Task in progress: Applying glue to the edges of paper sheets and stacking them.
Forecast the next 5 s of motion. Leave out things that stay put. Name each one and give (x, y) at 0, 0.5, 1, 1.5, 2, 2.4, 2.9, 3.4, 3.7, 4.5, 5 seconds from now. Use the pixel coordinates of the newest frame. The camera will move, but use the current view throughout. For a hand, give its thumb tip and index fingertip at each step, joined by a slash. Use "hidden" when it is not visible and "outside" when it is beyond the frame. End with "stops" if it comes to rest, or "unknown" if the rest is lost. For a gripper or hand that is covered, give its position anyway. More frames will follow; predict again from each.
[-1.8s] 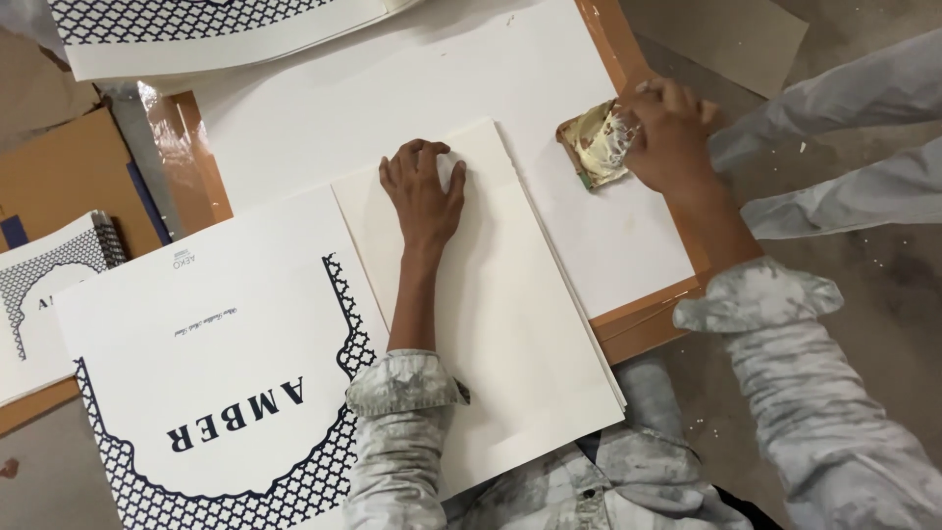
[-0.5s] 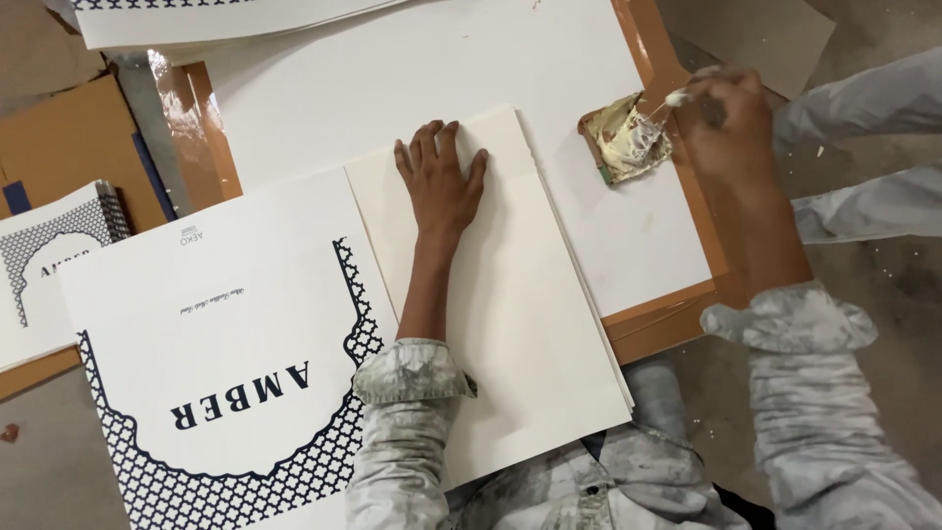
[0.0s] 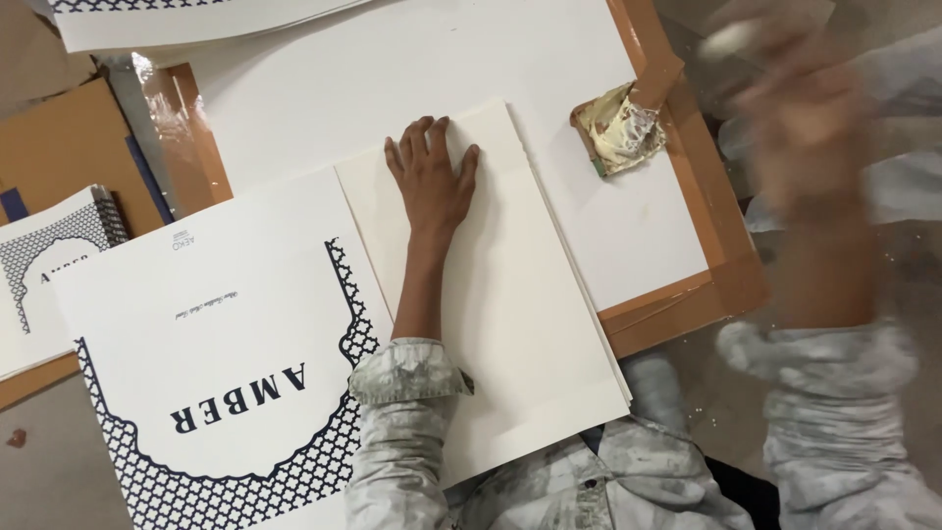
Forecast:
right hand: (748, 117)/(768, 79) (532, 130)/(513, 106) (550, 157)/(524, 139) (578, 221)/(545, 204) (606, 290)/(571, 270) (621, 313)/(595, 292) (611, 304)/(578, 280) (632, 365)/(605, 343) (639, 381)/(611, 356) (611, 309)/(578, 276) (667, 389)/(630, 375)

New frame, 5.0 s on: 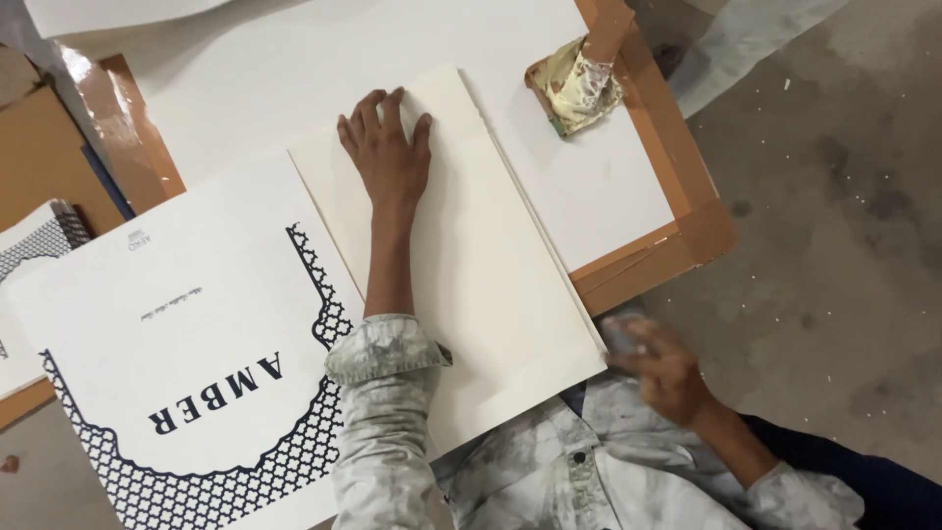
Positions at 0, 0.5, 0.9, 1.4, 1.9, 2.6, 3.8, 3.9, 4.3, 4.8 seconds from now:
right hand: (641, 348)/(603, 339) (607, 116)/(582, 79) (624, 123)/(594, 109) (621, 107)/(600, 89) (586, 251)/(561, 218) (622, 351)/(579, 331) (459, 116)/(456, 79) (450, 107)/(446, 72) (560, 290)/(537, 261) (639, 360)/(600, 332)

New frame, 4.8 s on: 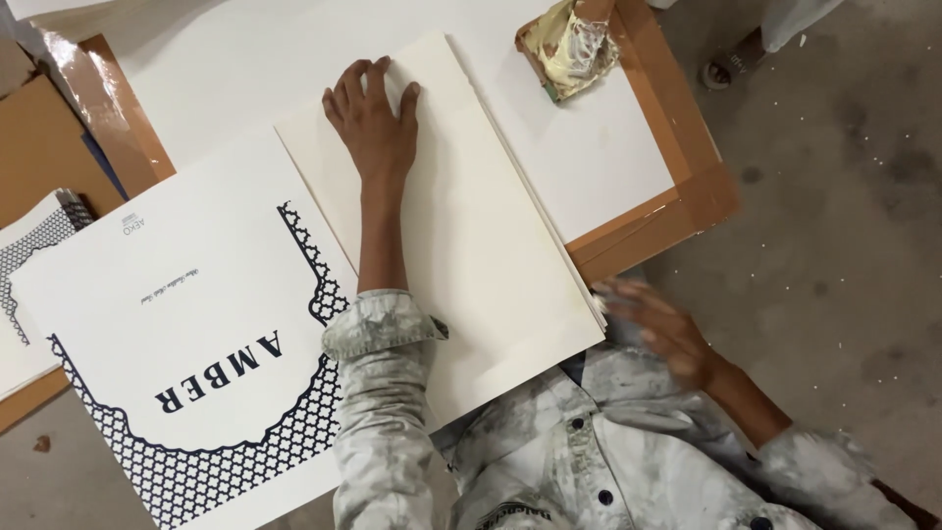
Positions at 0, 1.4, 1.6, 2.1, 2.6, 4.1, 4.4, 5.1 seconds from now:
white AMBER printed paper sheet: (315, 294) outside outside stops
left hand: (418, 89)/(385, 61) outside (373, 43)/(369, 42) (369, 57)/(369, 60) (398, 68)/(376, 49) (407, 68)/(388, 52) stops
right hand: (642, 337)/(603, 309) (618, 197)/(620, 160) (612, 112)/(597, 76) (599, 67)/(569, 53) (620, 62)/(606, 37) (541, 178)/(503, 150) (568, 240)/(533, 212) (642, 340)/(598, 315)

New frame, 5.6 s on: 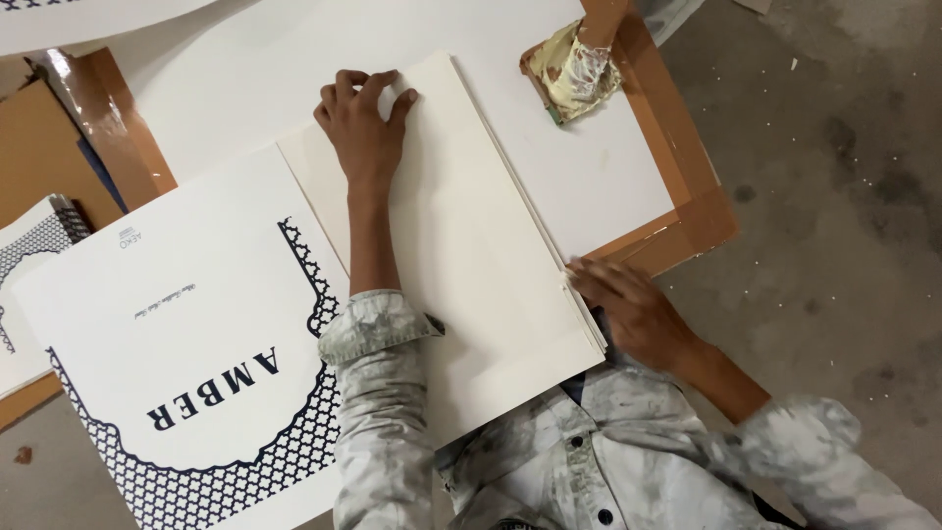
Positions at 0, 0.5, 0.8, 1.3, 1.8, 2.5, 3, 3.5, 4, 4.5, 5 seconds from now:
white AMBER printed paper sheet: (312, 315) (312, 315) (312, 315) (312, 315) (312, 315) (312, 315) (312, 315) (312, 315) (312, 315) (331, 280) outside
left hand: (412, 94)/(393, 80) (416, 97)/(399, 82) (414, 98)/(395, 83) (417, 102)/(400, 86) (418, 101)/(399, 85) (417, 100)/(399, 86) (415, 98)/(396, 83) (413, 99)/(394, 84) (428, 107)/(394, 83) (372, 47)/(364, 36) outside
right hand: (611, 303)/(575, 279) (661, 377)/(606, 357) (597, 290)/(572, 264) (489, 106)/(455, 71) (491, 104)/(448, 65) (642, 349)/(589, 333) (572, 254)/(534, 216) (577, 250)/(539, 221) (655, 346)/(603, 325) (628, 281)/(622, 250) (563, 296)/(595, 212)

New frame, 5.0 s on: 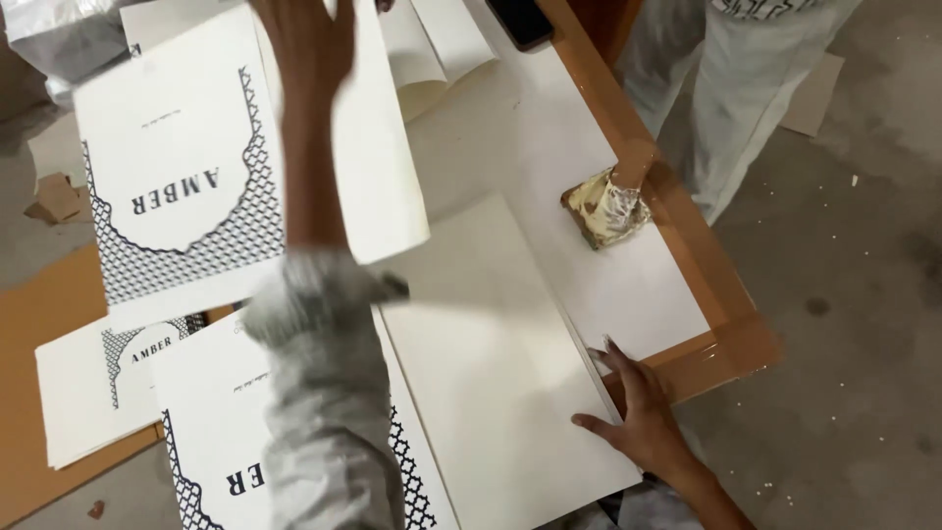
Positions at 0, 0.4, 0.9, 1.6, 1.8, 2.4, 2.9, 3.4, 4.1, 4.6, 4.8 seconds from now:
white AMBER printed paper sheet: (258, 155) (239, 170) (239, 170) (239, 170) (239, 170) (239, 170) (239, 170) (239, 170) (239, 170) (239, 170) hidden
left hand: (363, 7)/outside (424, 217)/(394, 204) (433, 225)/(381, 204) (433, 219)/(367, 207) (433, 220)/(364, 208) (429, 221)/(361, 210) (426, 222)/(381, 209) stops
right hand: (576, 417)/(610, 334) (622, 253)/(606, 218) (638, 235)/(606, 209) (635, 234)/(607, 215) (640, 238)/(611, 223) (610, 263)/(598, 243) (517, 216)/(489, 191) (532, 242)/(498, 222) (561, 299)/(523, 274) (574, 317)/(541, 301) (534, 260)/(502, 232)

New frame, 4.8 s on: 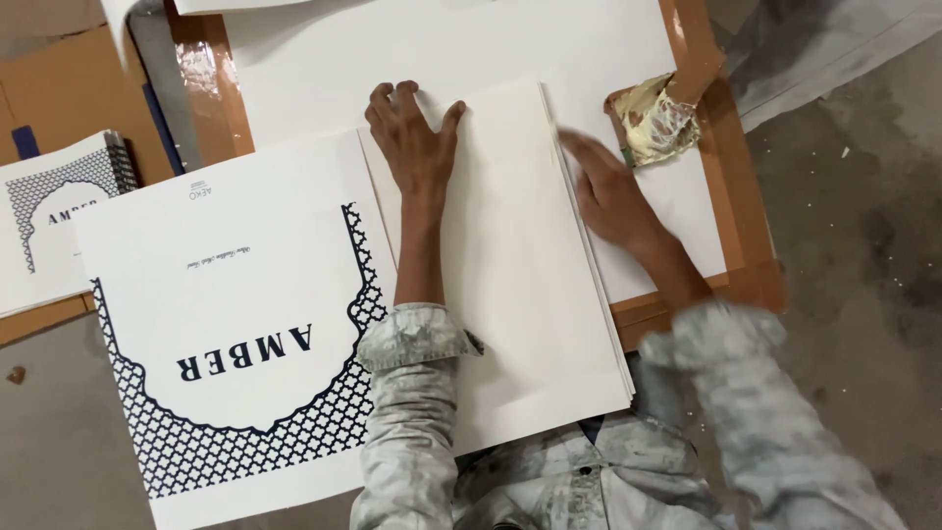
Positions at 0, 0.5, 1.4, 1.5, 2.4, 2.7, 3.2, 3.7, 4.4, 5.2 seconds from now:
left hand: (461, 108)/(414, 90) (464, 109)/(422, 91) (485, 127)/(462, 101) (486, 127)/(461, 97) (484, 126)/(458, 93) (485, 125)/(459, 93) (483, 124)/(457, 92) (481, 125)/(459, 97) stops
right hand: (587, 173)/(561, 134) (610, 227)/(562, 192) (688, 180)/(658, 156) (689, 181)/(660, 156) (684, 185)/(669, 158) (688, 184)/(674, 166) (703, 154)/(685, 125) (709, 172)/(700, 150) (613, 282)/(577, 257) (654, 387)/(611, 363)

